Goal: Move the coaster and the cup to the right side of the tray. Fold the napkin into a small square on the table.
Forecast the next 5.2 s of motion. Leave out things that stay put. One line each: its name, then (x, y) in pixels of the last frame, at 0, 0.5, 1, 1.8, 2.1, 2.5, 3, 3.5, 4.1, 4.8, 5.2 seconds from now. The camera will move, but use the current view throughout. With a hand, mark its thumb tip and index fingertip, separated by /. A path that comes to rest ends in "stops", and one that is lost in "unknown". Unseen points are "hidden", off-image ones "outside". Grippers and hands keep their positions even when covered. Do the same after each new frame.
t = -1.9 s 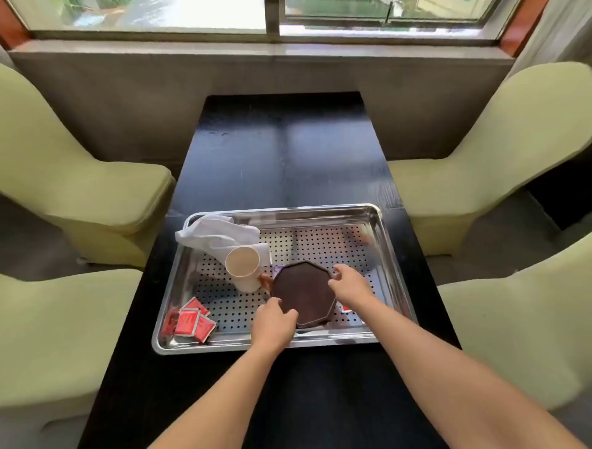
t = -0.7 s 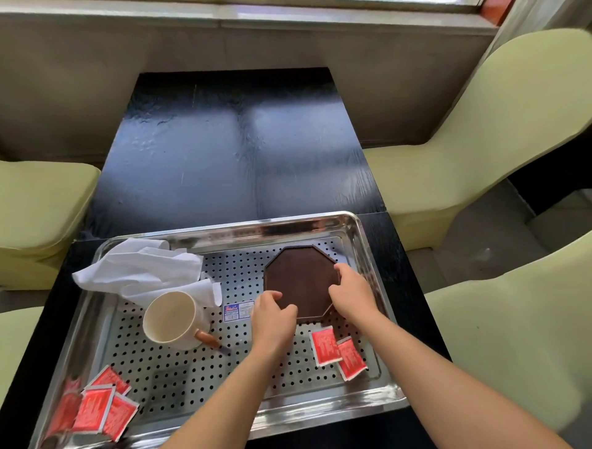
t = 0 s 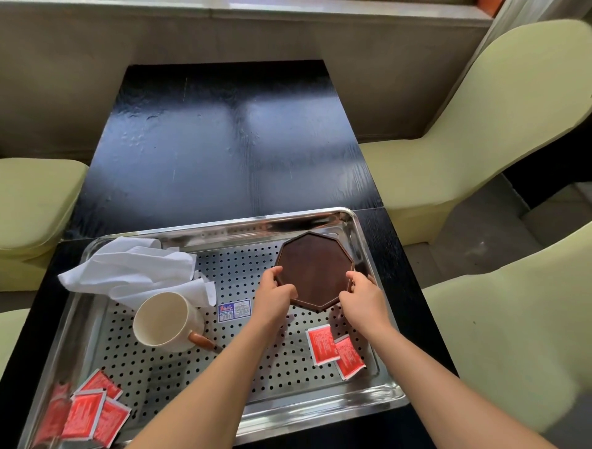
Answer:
cream cup with brown handle: (167, 323) (167, 323) (171, 322) (257, 289) (307, 258) (318, 251) stops
white cloth napkin: (137, 271) (137, 271) (137, 271) (137, 271) (137, 271) (137, 271) (137, 271) (137, 271) (157, 291) outside outside
left hand: (292, 293)/(282, 267) (286, 343)/(286, 317) (188, 400)/(183, 387) (185, 411)/(179, 399) (195, 393)/(184, 379) (195, 393)/(185, 380) (192, 393)/(183, 380) (155, 444)/(147, 425) outside/(131, 432) outside outside
right hand: (347, 292)/(348, 269) (321, 295)/(317, 280) (191, 342)/(212, 321) (281, 336)/(277, 333) (316, 293)/(314, 297) (324, 281)/(324, 286) (333, 284)/(339, 279) (156, 322)/(172, 260) (176, 287)/(165, 292) outside outside

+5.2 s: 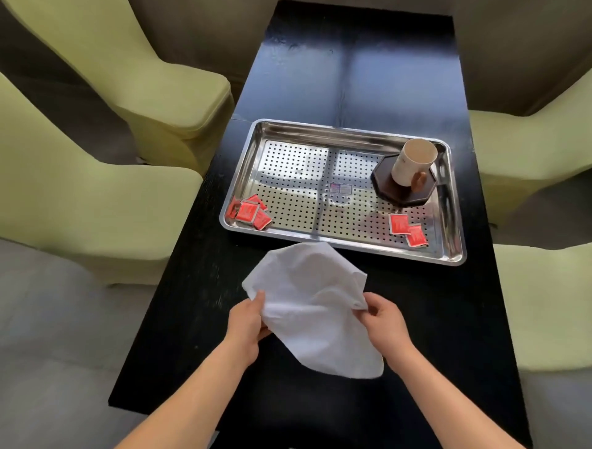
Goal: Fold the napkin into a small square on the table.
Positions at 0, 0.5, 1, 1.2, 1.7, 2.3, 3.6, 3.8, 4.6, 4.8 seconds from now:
white cloth napkin: (313, 305) (301, 312) (309, 336) (312, 340) (315, 324) (315, 330) (320, 329) (319, 335) (323, 359) (321, 361)
left hand: (262, 291)/(271, 295) (245, 313)/(249, 308) (221, 312)/(229, 313) (238, 311)/(228, 309) (246, 271)/(248, 251) (240, 287)/(244, 296) (240, 395)/(250, 379) (224, 353)/(224, 345) (213, 392)/(207, 378) (212, 409)/(205, 395)
right hand: (353, 306)/(344, 299) (369, 310)/(366, 310) (423, 322)/(424, 307) (409, 346)/(399, 332) (380, 289)/(385, 295) (384, 300)/(389, 305) (400, 348)/(398, 350) (421, 385)/(416, 384) (428, 420)/(431, 395) (420, 438)/(430, 409)

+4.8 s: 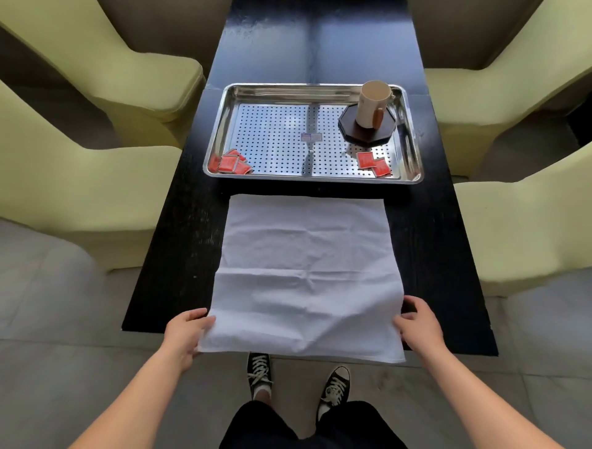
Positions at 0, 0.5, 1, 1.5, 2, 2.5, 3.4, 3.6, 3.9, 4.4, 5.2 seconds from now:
white cloth napkin: (306, 274) (306, 279) (308, 272) (309, 268) (308, 263) (308, 248) (306, 250) (307, 251) (308, 251) (308, 251) (321, 244)
left hand: (215, 321)/(208, 313) (200, 332)/(210, 321) (213, 309)/(214, 303) (200, 302)/(202, 299) (207, 270)/(209, 272) (225, 218)/(226, 222) (268, 237)/(257, 216) (269, 241)/(256, 219) (262, 246)/(244, 224) (237, 271)/(211, 269) (265, 246)/(264, 247)
right hand: (394, 319)/(402, 299) (415, 345)/(401, 332) (402, 310)/(398, 302) (420, 289)/(415, 297) (409, 265)/(403, 272) (392, 225)/(387, 229) (339, 249)/(347, 225) (329, 261)/(341, 238) (363, 264)/(377, 243) (330, 268)/(340, 240) (309, 234)/(311, 233)

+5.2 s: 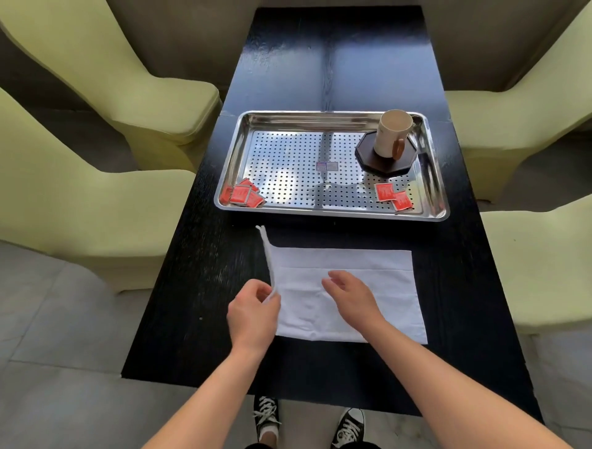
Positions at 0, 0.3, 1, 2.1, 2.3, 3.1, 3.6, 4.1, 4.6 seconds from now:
white cloth napkin: (338, 293) (349, 292) (369, 291) (375, 294) (374, 294) (371, 298) (371, 315) (370, 331) (369, 313)
left hand: (275, 294)/(274, 296) (317, 303)/(317, 300) (410, 313)/(412, 303) (341, 323)/(327, 304) (341, 316)/(323, 300) (333, 330)/(334, 322) (324, 350)/(329, 339) (309, 374)/(321, 351) (322, 316)/(326, 312)
right hand: (324, 279)/(326, 275) (312, 260)/(313, 264) (398, 274)/(398, 277) (428, 314)/(429, 316) (431, 321)/(431, 328) (421, 332)/(424, 337) (425, 351)/(424, 335) (427, 382)/(424, 357) (422, 325)/(418, 321)

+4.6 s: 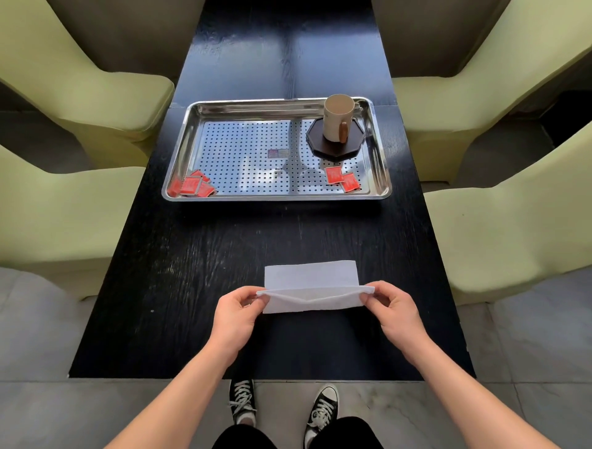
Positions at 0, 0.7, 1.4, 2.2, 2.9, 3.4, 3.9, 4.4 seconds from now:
white cloth napkin: (312, 288) (311, 284) (310, 284) (310, 286) (314, 283) (329, 281) (343, 274) (338, 277)
left hand: (267, 295)/(270, 291) (274, 284)/(268, 263) (303, 295)/(288, 265) (279, 291)/(261, 292) (279, 289)/(281, 284) (305, 276)/(305, 268) (347, 271)/(344, 263) (340, 301)/(339, 294)
right hand: (361, 295)/(356, 291) (349, 272)/(351, 255) (316, 286)/(328, 259) (341, 305)/(349, 279) (313, 309)/(307, 290) (364, 289)/(366, 278) (368, 288)/(360, 282) (359, 289)/(360, 283)

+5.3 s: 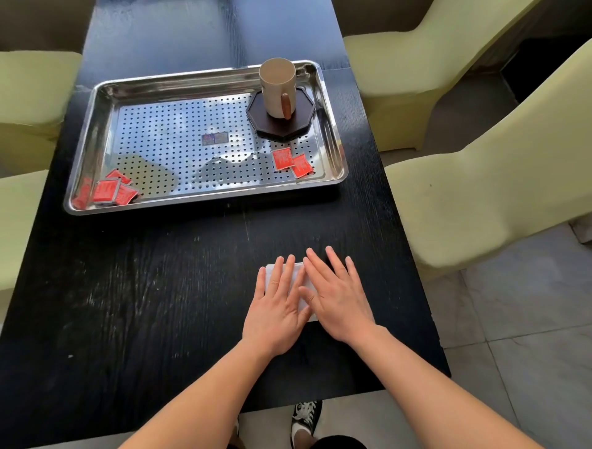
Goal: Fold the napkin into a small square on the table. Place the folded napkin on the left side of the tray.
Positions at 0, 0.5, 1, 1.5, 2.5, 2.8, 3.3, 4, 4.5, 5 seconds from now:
white cloth napkin: (294, 291) (296, 291) (293, 293) (290, 291) (210, 204) (165, 149) (141, 127) stops
left hand: (312, 301)/(301, 265) (303, 316)/(286, 272) (279, 308)/(258, 269) (189, 292)/(170, 268) (139, 256)/(79, 234) (139, 253)/(80, 230) (139, 253)/(78, 230) (139, 256)/(81, 232) (115, 207)/(124, 216) (125, 206)/(135, 210)
right hand: (301, 285)/(306, 257) (303, 322)/(312, 275) (315, 281)/(329, 263) (290, 290)/(316, 273) (205, 189)/(212, 174) (165, 136)/(170, 129) (145, 113)/(145, 108) (208, 158)/(209, 154) (272, 190)/(274, 195) (283, 186)/(283, 191)

